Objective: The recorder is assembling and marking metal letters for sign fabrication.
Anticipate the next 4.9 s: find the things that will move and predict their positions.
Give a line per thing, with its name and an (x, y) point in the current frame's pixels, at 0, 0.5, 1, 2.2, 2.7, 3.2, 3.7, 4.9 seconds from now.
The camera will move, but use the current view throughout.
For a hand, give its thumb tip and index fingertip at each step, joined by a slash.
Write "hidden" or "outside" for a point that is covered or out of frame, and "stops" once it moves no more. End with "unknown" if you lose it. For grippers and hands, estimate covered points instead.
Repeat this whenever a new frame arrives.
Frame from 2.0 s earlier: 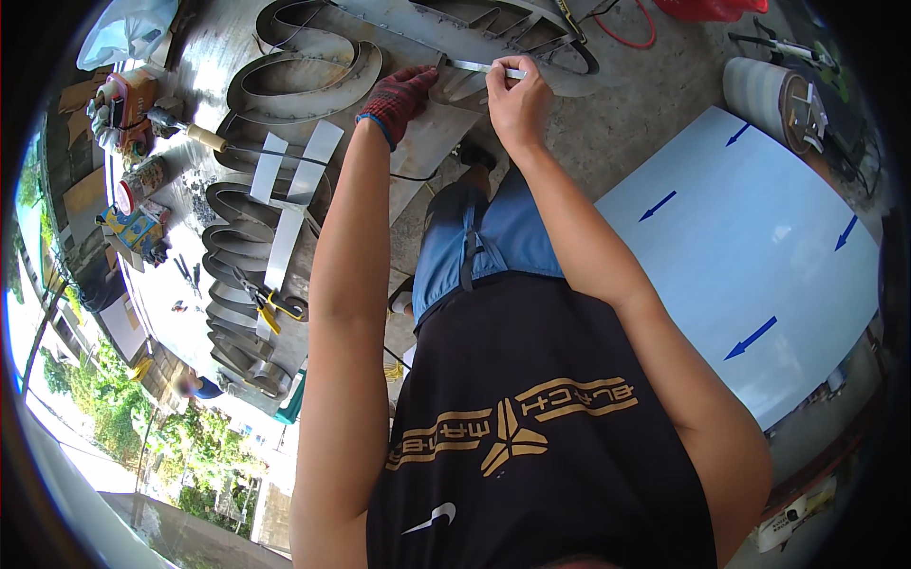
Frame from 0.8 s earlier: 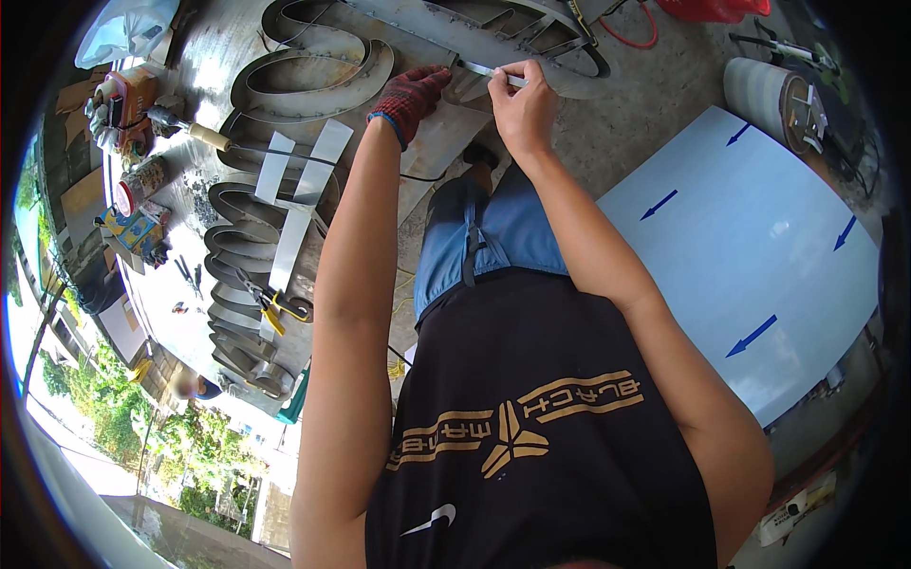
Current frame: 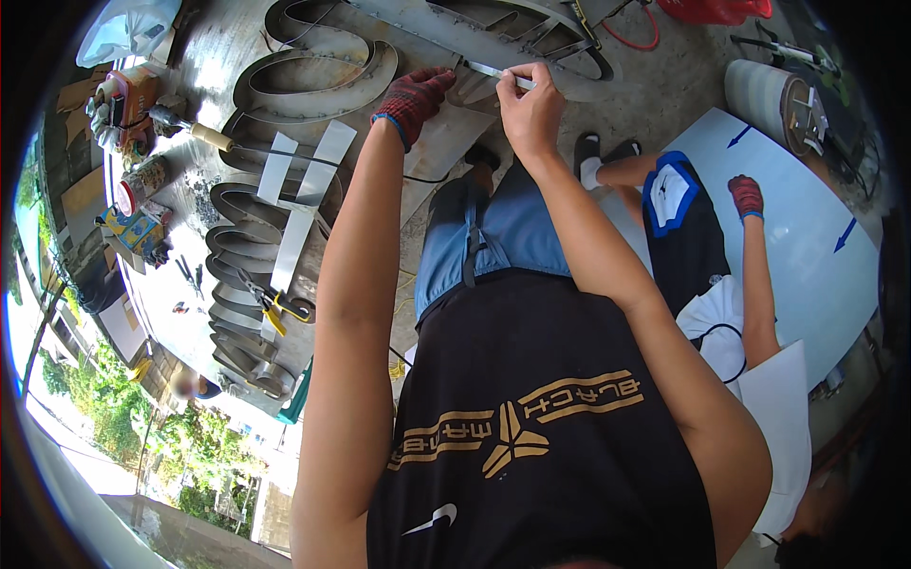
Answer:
thin flat metal stick: (497, 74) (502, 74) (508, 71) (513, 57) outside outside outside outside
right hand: (504, 73)/(514, 73) (507, 71)/(517, 73) (521, 67)/(530, 68) (535, 56)/(541, 59) outside outside outside outside

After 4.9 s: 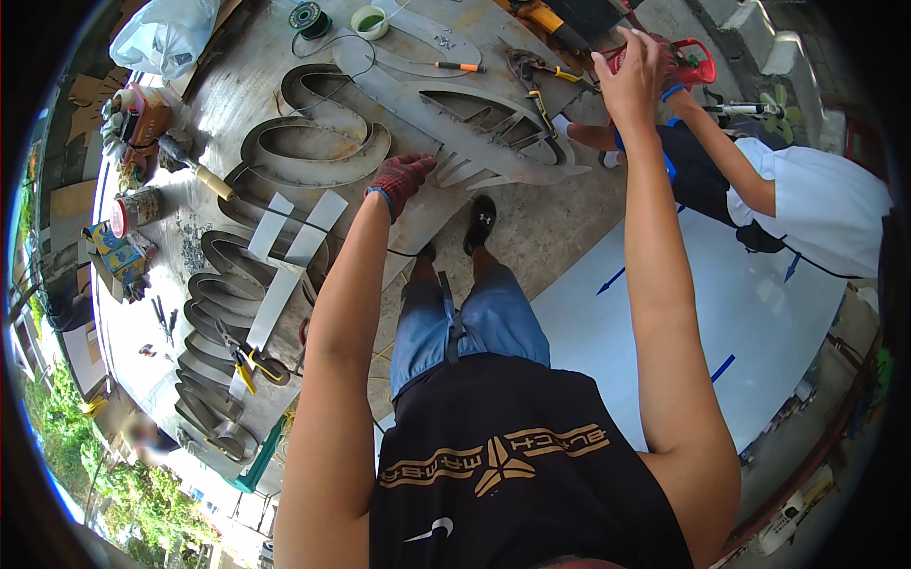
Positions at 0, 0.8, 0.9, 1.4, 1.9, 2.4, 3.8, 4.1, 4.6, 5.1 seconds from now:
hatchet-shaped soldering iron with wooden handle: hidden (596, 26) (604, 50) (501, 235) (467, 238) (456, 236) (440, 236) (441, 237) (446, 237) (439, 238)
right hand: (598, 50)/(619, 31) (590, 45)/(608, 27) (583, 54)/(606, 34) (479, 268)/(485, 266) (444, 258)/(453, 263) (434, 254)/(442, 262) (414, 250)/(424, 258) (415, 252)/(426, 261) (421, 255)/(431, 263) (412, 254)/(424, 263)

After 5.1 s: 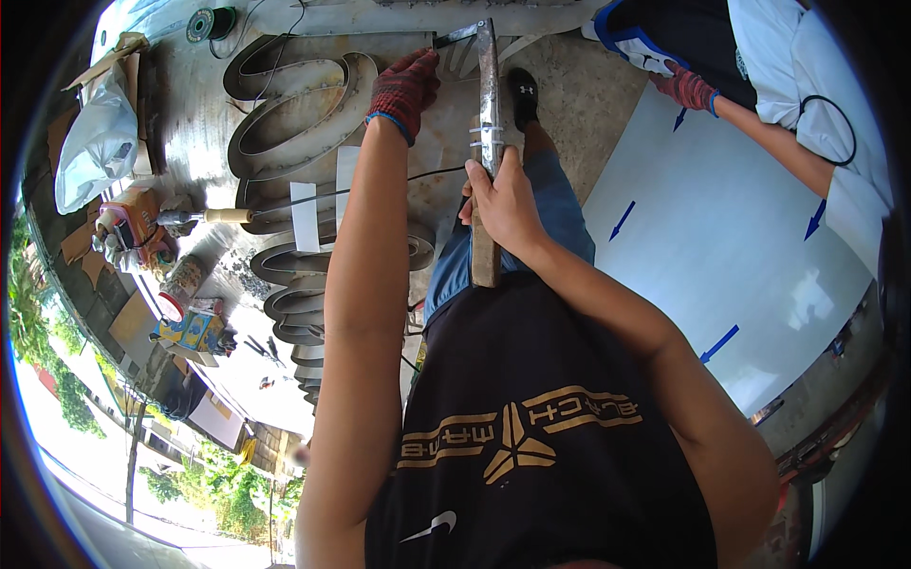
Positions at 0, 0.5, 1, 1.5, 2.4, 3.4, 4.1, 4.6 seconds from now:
hatchet-shaped soldering iron with wooden handle: (488, 134) (477, 138) (481, 137) (485, 138) (377, 145) (325, 126) (584, 35) (529, 40)
left hand: (433, 54)/(432, 52) (435, 53)/(433, 51) (435, 53)/(433, 51) (435, 53)/(434, 52) (449, 54)/(446, 52) (453, 55)/(450, 54) (452, 61)/(434, 61) (451, 66)/(435, 55)
right hand: (466, 164)/(485, 167) (457, 165)/(474, 168) (463, 163)/(476, 164) (469, 163)/(484, 166) (497, 157)/(502, 161) (524, 145)/(528, 149) (641, 72)/(637, 72) (611, 87)/(607, 87)

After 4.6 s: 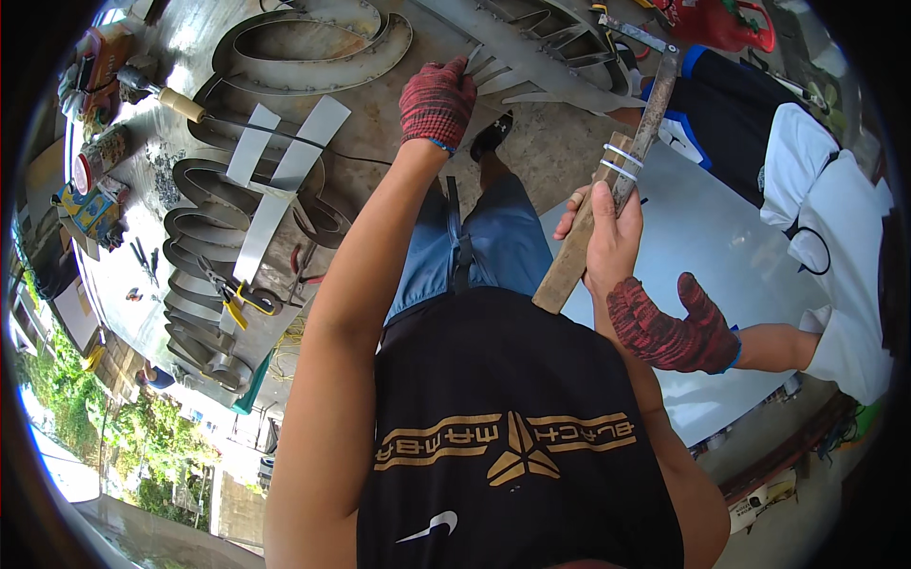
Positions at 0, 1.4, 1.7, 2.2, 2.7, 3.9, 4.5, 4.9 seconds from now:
hatchet-shaped soldering iron with wooden handle: (623, 158) (677, 138) (690, 127) (734, 82) outside stops
short bendable metal strip: (474, 58) (470, 63) (467, 64) (461, 67) (468, 67) (462, 71) stops
left hand: (468, 79)/(460, 60) (475, 83)/(453, 68) (472, 82)/(449, 73) (473, 99)/(434, 100) (501, 91)/(449, 93) (473, 101)/(448, 94) (477, 97)/(451, 92) (476, 94)/(453, 90)
right hand: (601, 182)/(596, 178) (675, 163)/(651, 137) (689, 155)/(661, 126) (723, 137)/(688, 99) (563, 82)/(558, 74) (486, 51)/(474, 47) (483, 54)/(469, 53) (485, 51)/(465, 54)

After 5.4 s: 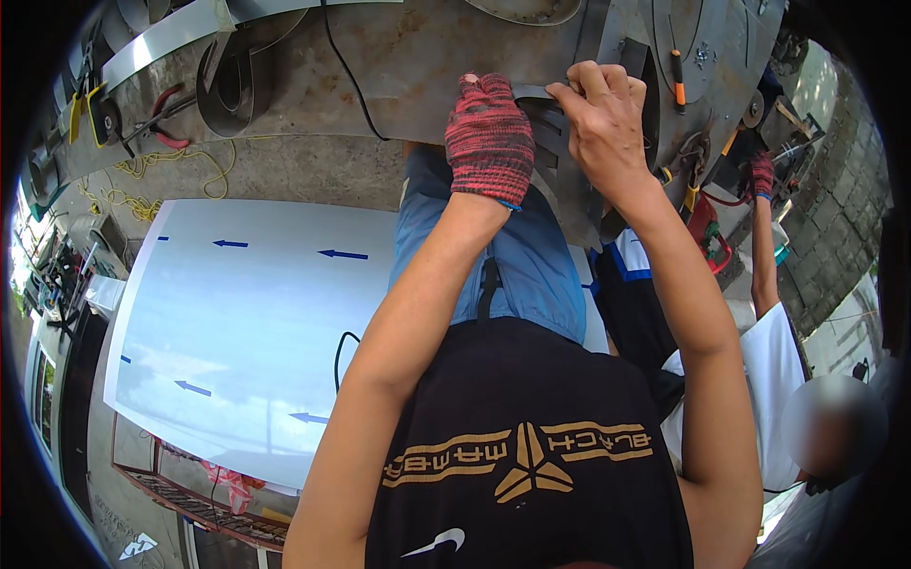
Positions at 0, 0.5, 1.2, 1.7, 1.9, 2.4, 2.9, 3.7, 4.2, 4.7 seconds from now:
short bendable metal strip: (530, 92) (530, 93) (549, 96) (529, 95) (523, 95) (525, 91) (527, 93) (522, 93) stops
left hand: (511, 111)/(497, 88) (512, 109)/(497, 86) (520, 112)/(527, 82) (510, 117)/(506, 83) (507, 121)/(490, 96) stops
right hand: (574, 110)/(559, 89) (576, 111)/(560, 91) (625, 121)/(624, 92) (576, 119)/(572, 95) (572, 111)/(567, 99) (569, 106)/(558, 95) (573, 108)/(563, 91) (560, 95)/(558, 89) (560, 97)/(553, 87) (557, 100)/(545, 89)

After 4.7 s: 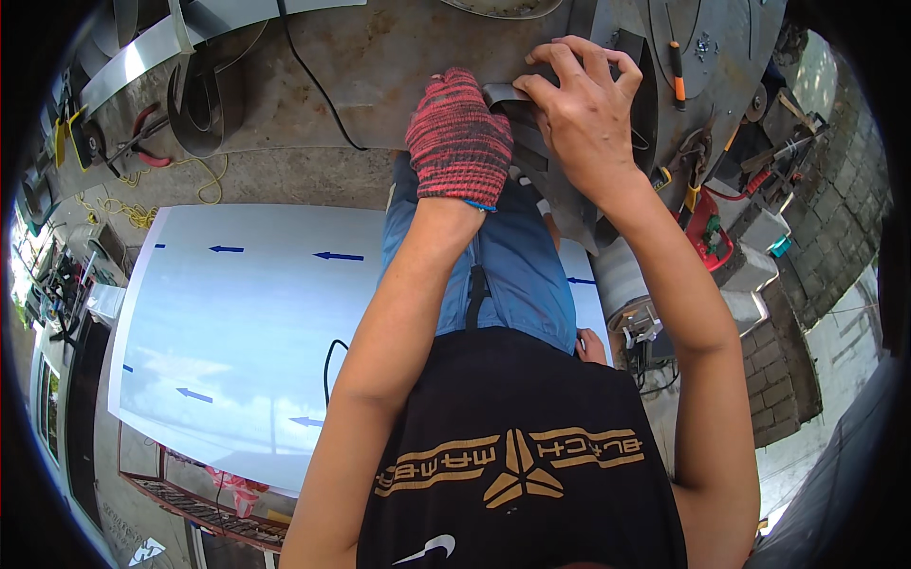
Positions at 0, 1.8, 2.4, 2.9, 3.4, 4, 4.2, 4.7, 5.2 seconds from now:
left hand: (490, 109)/(472, 95) (501, 129)/(476, 107) (500, 123)/(475, 97) stops
right hand: (545, 99)/(532, 88) (550, 100)/(544, 91) (550, 103)/(536, 87) (553, 106)/(538, 88) (542, 99)/(537, 88) (534, 101)/(523, 90) (532, 96)/(521, 90) (556, 111)/(559, 93) (549, 113)/(548, 103)

